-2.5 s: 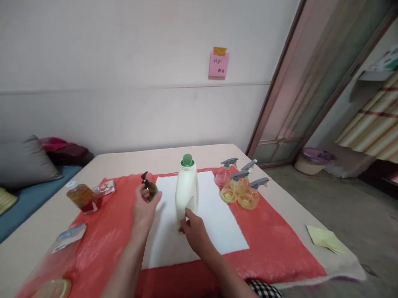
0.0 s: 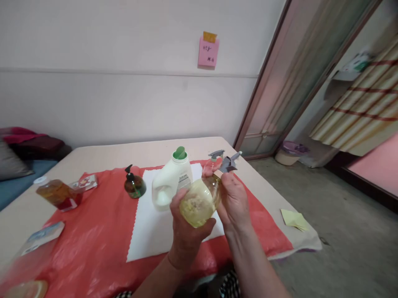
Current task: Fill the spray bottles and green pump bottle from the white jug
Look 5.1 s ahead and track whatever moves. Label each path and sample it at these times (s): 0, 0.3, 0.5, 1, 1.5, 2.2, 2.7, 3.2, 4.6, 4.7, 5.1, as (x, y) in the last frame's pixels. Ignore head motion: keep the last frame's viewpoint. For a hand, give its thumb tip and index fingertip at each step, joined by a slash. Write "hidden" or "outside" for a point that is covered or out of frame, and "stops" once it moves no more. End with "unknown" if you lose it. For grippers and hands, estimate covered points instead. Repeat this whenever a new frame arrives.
round yellow spray bottle: (200, 202) (202, 206) (201, 203) (204, 205) (167, 183) (156, 160) (158, 151) (167, 139) (180, 189) (180, 195) (186, 200)
gray spray head with peach collar: (226, 166) (225, 168) (226, 166) (249, 161) (290, 168) (271, 164) (276, 165) (282, 165) (278, 164) (279, 165) (255, 162)
left hand: (213, 217)/(184, 192) (188, 196)/(208, 201) (186, 195)/(200, 192) (194, 202)/(200, 199) (158, 185)/(159, 176) (154, 156)/(144, 151) (163, 146)/(149, 135) (174, 137)/(155, 118) (176, 196)/(165, 184) (178, 200)/(167, 186) (181, 203)/(174, 189)
right hand: (224, 171)/(218, 169) (226, 179)/(219, 171) (223, 175)/(218, 170) (250, 167)/(238, 163) (286, 164)/(273, 164) (264, 164)/(253, 164) (266, 164)/(255, 164) (269, 164)/(259, 164) (270, 164)/(259, 164) (272, 164)/(260, 163) (246, 167)/(239, 164)

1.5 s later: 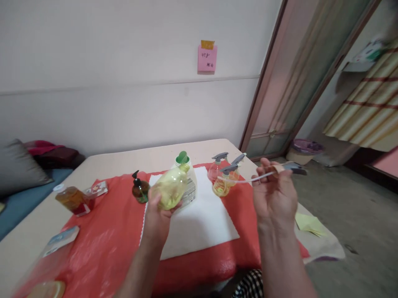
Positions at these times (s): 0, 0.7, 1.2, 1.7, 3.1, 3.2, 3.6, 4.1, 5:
round yellow spray bottle: (170, 187) (163, 165) (166, 156) (174, 144) (186, 192) (186, 198) (191, 202) (186, 201) (186, 201)
gray spray head with peach collar: (290, 168) (266, 166) (268, 166) (273, 167) (273, 166) (275, 167) (251, 165) (221, 174) (211, 176)
left hand: (161, 189)/(163, 180) (157, 161)/(148, 157) (165, 151)/(152, 142) (175, 143)/(157, 126) (179, 199)/(168, 188) (181, 203)/(171, 190) (184, 207)/(178, 193) (178, 203)/(177, 194) (192, 216)/(173, 200)
right hand: (288, 164)/(274, 164) (265, 165)/(256, 165) (268, 165)/(257, 166) (270, 165)/(261, 166) (271, 165)/(261, 165) (273, 165)/(262, 165) (246, 169)/(240, 166) (217, 184)/(211, 175) (207, 181)/(202, 180)

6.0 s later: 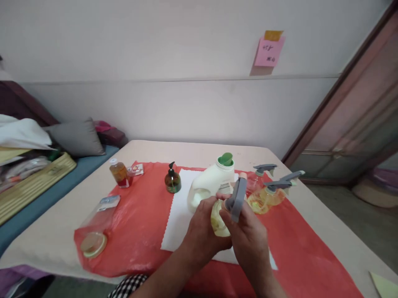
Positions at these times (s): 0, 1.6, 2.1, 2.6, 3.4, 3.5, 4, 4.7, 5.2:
round yellow spray bottle: (220, 218) hidden (158, 186) stops
gray spray head with peach collar: (237, 199) hidden (155, 170) stops
ribbed yellow spray bottle: (259, 201) (259, 201) (259, 201) (261, 203) (259, 243) (257, 232) (252, 245) (196, 178) (196, 164)
gray spray head with green collar: (278, 185) (278, 185) (278, 185) (290, 185) (319, 190) (320, 189) (346, 195) (338, 200) (343, 198)
right hand: (220, 209)/(220, 197) (320, 194)/(322, 193) (276, 192)/(279, 190) (278, 187)/(277, 187) (325, 206)/(298, 195) (316, 199)/(296, 193) (364, 210)/(322, 196) (351, 195)/(322, 192) (341, 193)/(319, 192)

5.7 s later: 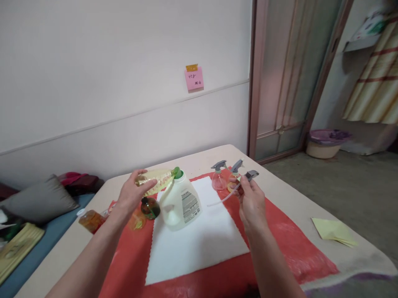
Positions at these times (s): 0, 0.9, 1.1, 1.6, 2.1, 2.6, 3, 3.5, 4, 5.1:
ribbed yellow spray bottle: (155, 180) (159, 162) (161, 158) (161, 160) (159, 201) (179, 219) (188, 219) (184, 217) (191, 216) (197, 218)
gray spray head with green collar: (249, 176) (253, 176) (253, 176) (249, 176) (243, 178) (246, 175) (215, 180) (208, 184) (214, 186) (218, 182)
left hand: (156, 178)/(148, 173) (163, 159)/(144, 145) (166, 156)/(148, 140) (167, 158)/(149, 142) (155, 204)/(148, 209) (178, 227)/(168, 214) (185, 229)/(176, 213) (186, 226)/(177, 212) (198, 234)/(180, 209) (187, 222)/(195, 213)
right hand: (241, 174)/(237, 178) (244, 174)/(239, 177) (245, 175)/(240, 176) (241, 175)/(236, 178) (237, 176)/(235, 178) (241, 174)/(236, 175) (212, 184)/(207, 183) (202, 189)/(201, 188) (208, 186)/(205, 189) (213, 186)/(208, 190)

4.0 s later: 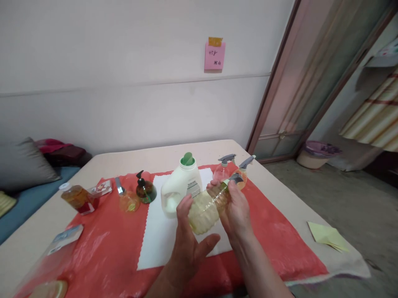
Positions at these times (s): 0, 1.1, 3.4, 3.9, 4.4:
ribbed yellow spray bottle: (207, 209) (214, 211) hidden (143, 206) (143, 206)
gray spray head with green collar: (233, 180) (238, 176) hidden (129, 188) (129, 188)
left hand: (211, 229)/(190, 199) (200, 215)/(203, 205) unknown
right hand: (229, 179)/(220, 181) (233, 179)/(225, 183) (223, 180)/(218, 178) (256, 178)/(258, 179) (239, 164)/(240, 163)

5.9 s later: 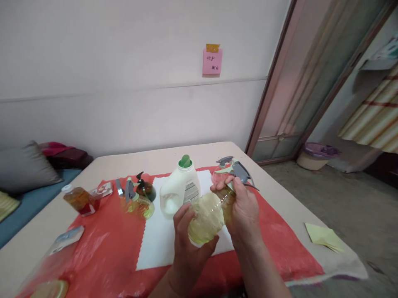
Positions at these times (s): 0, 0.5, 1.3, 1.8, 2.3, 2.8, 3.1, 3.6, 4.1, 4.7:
ribbed yellow spray bottle: (210, 217) (207, 218) (176, 197) (162, 176) (160, 166) (163, 158) (166, 152) (169, 145) (150, 167) (178, 204)
gray spray head with green collar: (240, 174) (250, 173) (300, 175) (302, 173) (312, 172) (314, 172) (316, 173) (317, 174) (303, 173) (270, 169)
left hand: (211, 233)/(192, 212) (191, 209)/(211, 220) (162, 199)/(170, 195) (153, 174)/(152, 174) (160, 161)/(151, 162) (168, 149)/(155, 149) (173, 143)/(155, 140) (181, 138)/(164, 132) (142, 165)/(145, 166) (160, 202)/(166, 203)
right hand: (235, 176)/(226, 184) (246, 174)/(235, 179) (305, 173)/(280, 171) (300, 172)/(280, 170) (310, 171)/(288, 171) (309, 170)/(284, 170) (310, 170)/(285, 171) (312, 171)/(287, 170) (299, 170)/(277, 171) (268, 169)/(253, 171)

